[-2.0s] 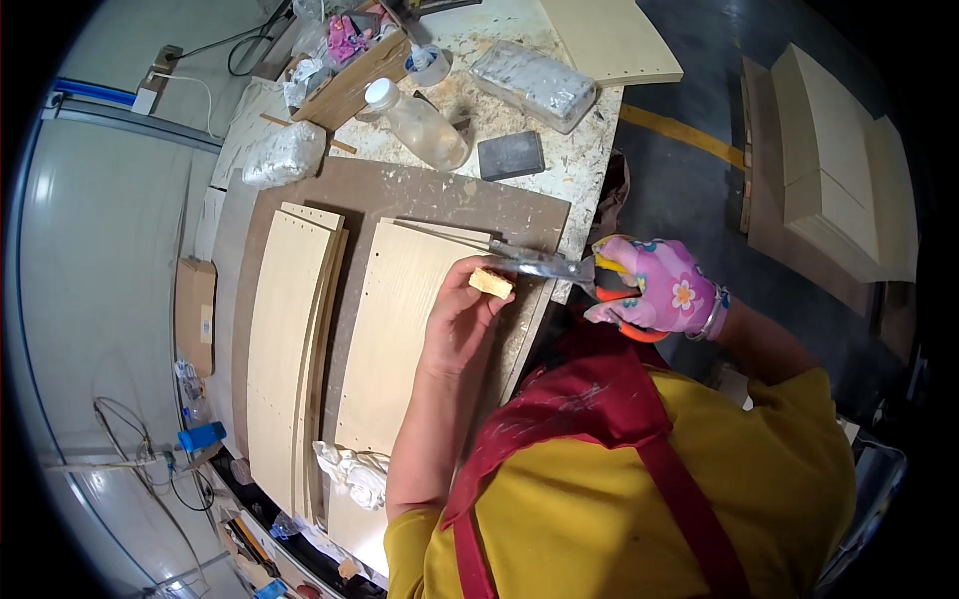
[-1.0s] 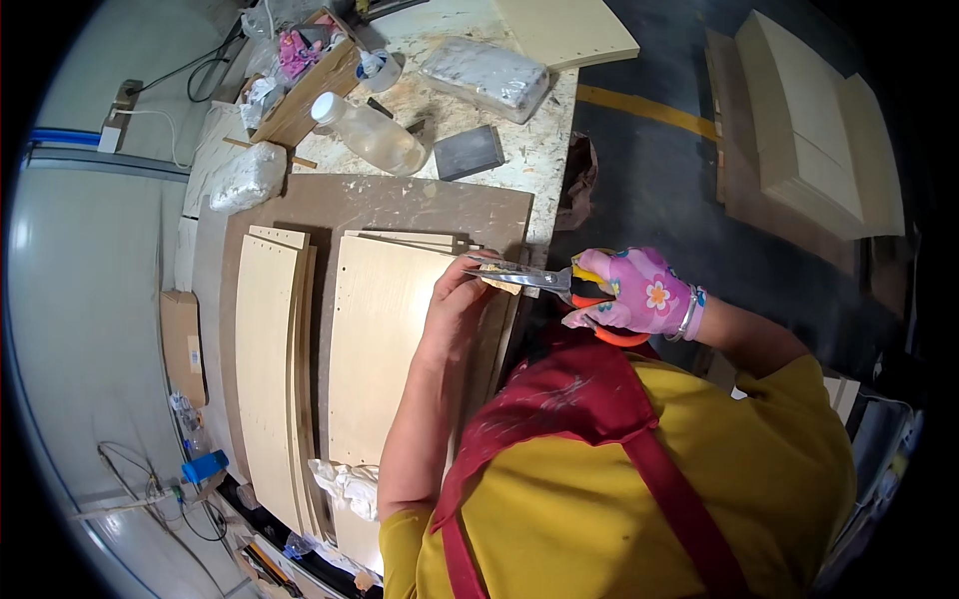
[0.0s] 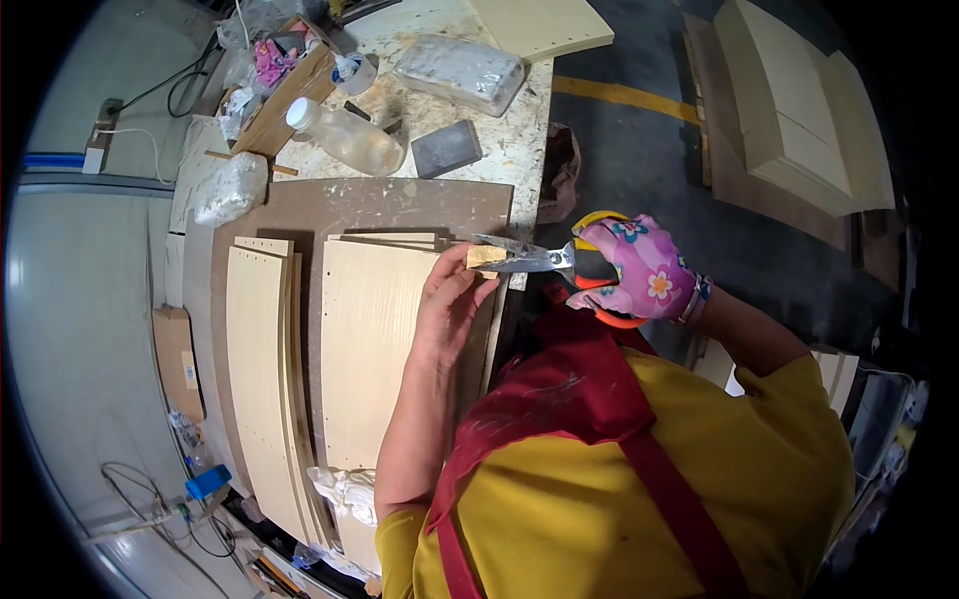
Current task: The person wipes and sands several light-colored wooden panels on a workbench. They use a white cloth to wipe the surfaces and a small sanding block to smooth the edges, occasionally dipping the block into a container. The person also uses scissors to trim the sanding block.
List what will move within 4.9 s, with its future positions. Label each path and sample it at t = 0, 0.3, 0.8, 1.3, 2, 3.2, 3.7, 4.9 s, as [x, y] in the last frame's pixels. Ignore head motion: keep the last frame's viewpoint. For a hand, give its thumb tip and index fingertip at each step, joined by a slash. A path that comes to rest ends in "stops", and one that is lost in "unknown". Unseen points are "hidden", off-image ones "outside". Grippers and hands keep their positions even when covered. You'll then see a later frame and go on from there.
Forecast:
small yellow sanding block: [485, 259] [491, 255] [496, 251] [513, 235] [534, 222] [485, 203] [491, 212] [528, 222]
scissors with orange and yellow handles: [562, 259] [567, 260] [575, 260] [576, 242] [589, 221] [572, 175] [554, 202] [616, 183]
left hand: [469, 273]/[471, 243] [474, 268]/[480, 240] [480, 257]/[488, 232] [503, 237]/[505, 222] [524, 218]/[531, 217] [476, 215]/[473, 187] [483, 221]/[481, 198] [517, 227]/[521, 203]
right hand: [577, 303]/[584, 233] [581, 302]/[590, 234] [585, 301]/[599, 248] [586, 284]/[601, 224] [598, 261]/[619, 216] [581, 217]/[597, 166] [584, 240]/[583, 169] [626, 228]/[645, 176]

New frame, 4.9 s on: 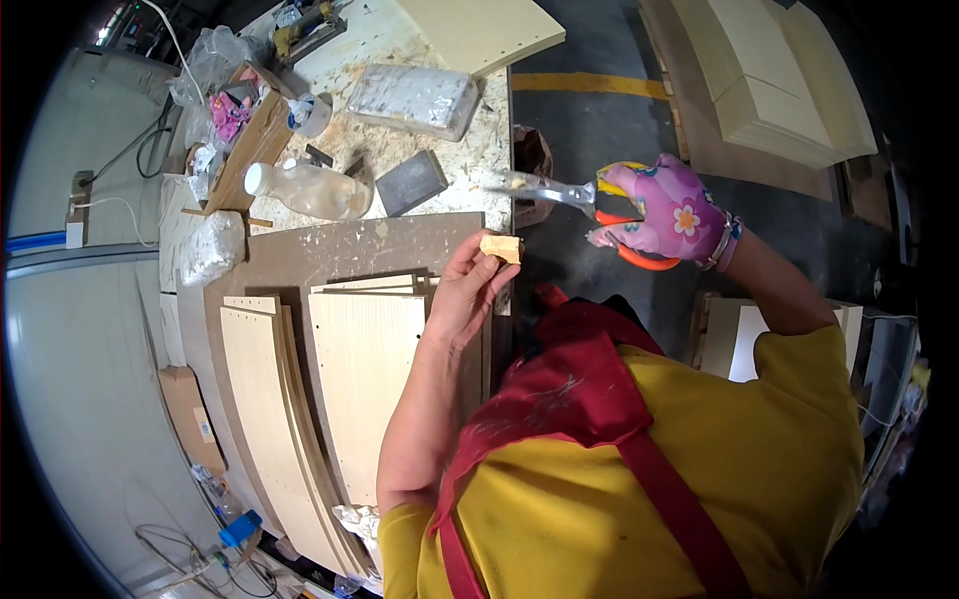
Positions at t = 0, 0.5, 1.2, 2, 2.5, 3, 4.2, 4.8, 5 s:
small yellow sanding block: [501, 249] [496, 249] [480, 252] [357, 382] [358, 420] [348, 402] [388, 388] [428, 498] [388, 548]
scissors with orange and yellow handles: [584, 196] [562, 238] [576, 193] [278, 91] [248, 117] hidden hidden hidden [248, 118]
left hand: [490, 257]/[491, 230] [486, 260]/[484, 235] [469, 261]/[470, 236] [359, 390]/[347, 373] [355, 430]/[347, 417] [338, 413]/[339, 390] [374, 406]/[370, 384] [424, 528]/[415, 517] outside/[410, 598]
right hand: [600, 242]/[613, 183] [594, 270]/[591, 204] [592, 230]/[611, 181] [333, 84]/[324, 67] [254, 107]/[248, 102] [488, 69]/[481, 61] [526, 287]/[509, 284] [415, 493]/[415, 495] [376, 550]/[371, 545]

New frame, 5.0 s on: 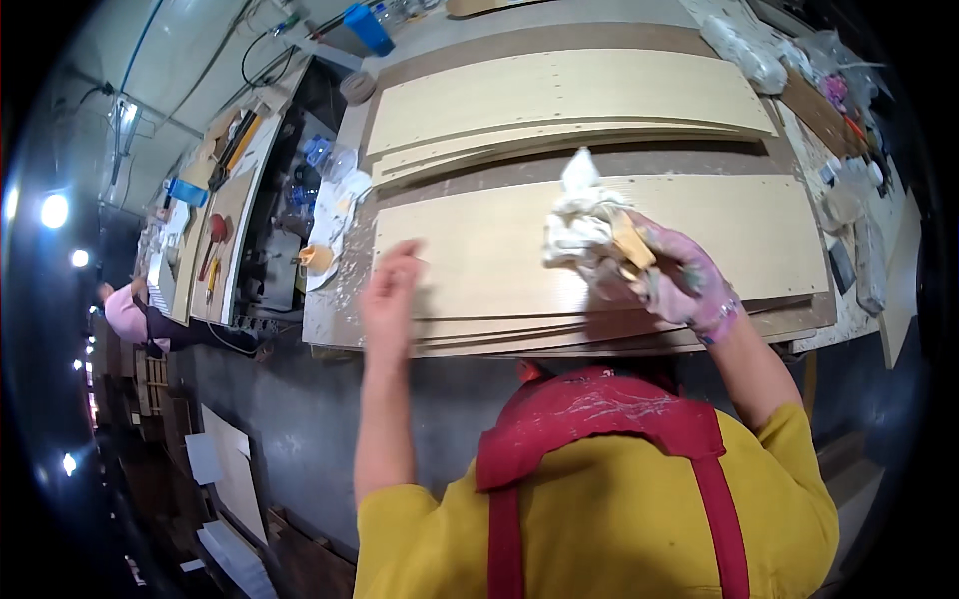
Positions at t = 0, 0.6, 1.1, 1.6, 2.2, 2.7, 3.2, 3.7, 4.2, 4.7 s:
small yellow sanding block: [631, 243] [415, 224] [377, 238] [361, 262] [508, 197] [632, 197] [637, 206] [675, 204] [794, 337] [814, 323]
thin dark metal blade: [831, 180] [831, 180] [831, 180] [831, 180] [831, 180] [831, 180] [839, 213] [846, 255] [850, 306] [861, 318]
left hand: [412, 266]/[419, 261] [283, 298]/[287, 299] [273, 276]/[274, 275] [354, 270]/[357, 242] [509, 205]/[522, 209] [637, 197]/[620, 191] [640, 212]/[631, 211] [673, 206]/[669, 202] [790, 326]/[793, 315] [811, 321]/[810, 315]
right hand: [647, 226]/[607, 211] [426, 211]/[420, 217] [386, 227]/[389, 228] [382, 253]/[374, 262] [727, 241]/[696, 228] [830, 216]/[831, 215] [818, 183]/[817, 184] [848, 185]/[849, 182] [844, 316]/[840, 320] [850, 314]/[847, 311]

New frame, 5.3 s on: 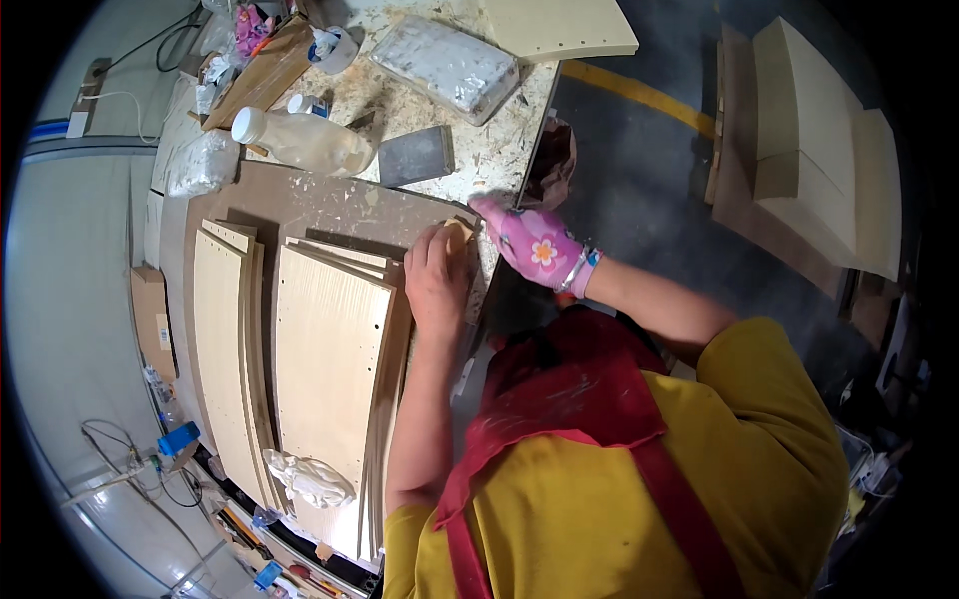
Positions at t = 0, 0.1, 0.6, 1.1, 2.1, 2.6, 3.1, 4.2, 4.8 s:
small yellow sanding block: [458, 232] [458, 231] [461, 230] [463, 230] [461, 234] [457, 238] [441, 247] [464, 242] [462, 242]
left hand: [459, 250]/[446, 227] [460, 248]/[448, 227] [462, 243]/[449, 223] [462, 244]/[450, 220] [458, 248]/[450, 227] [458, 248]/[448, 228] [448, 266]/[427, 246] [463, 257]/[451, 239] [460, 258]/[449, 238]
right hand: [496, 235]/[478, 205] [495, 238]/[485, 209] [490, 236]/[479, 211] [486, 239]/[484, 224] [496, 258]/[493, 239] [491, 254]/[486, 231] [503, 228]/[499, 210] [500, 257]/[495, 243] [500, 265]/[491, 242]

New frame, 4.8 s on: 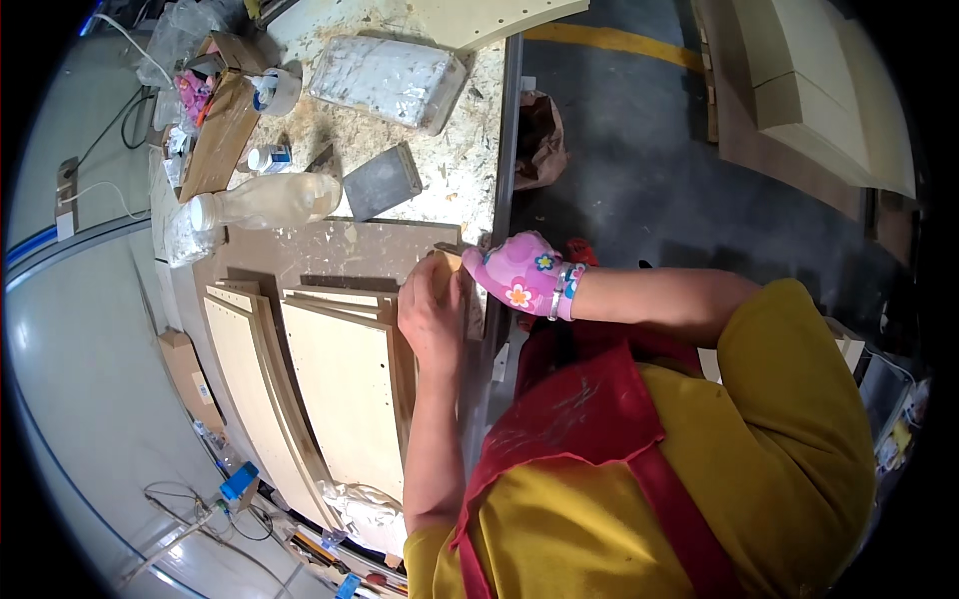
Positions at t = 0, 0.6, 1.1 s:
small yellow sanding block: [450, 261] [414, 310] [439, 352]
thin dark metal blade: [453, 249] [458, 252] [350, 145]
left hand: [452, 277]/[434, 261] [428, 330]/[407, 321] [427, 364]/[421, 349]
right hand: [495, 274]/[481, 252] [496, 269]/[486, 252] [394, 163]/[391, 151]

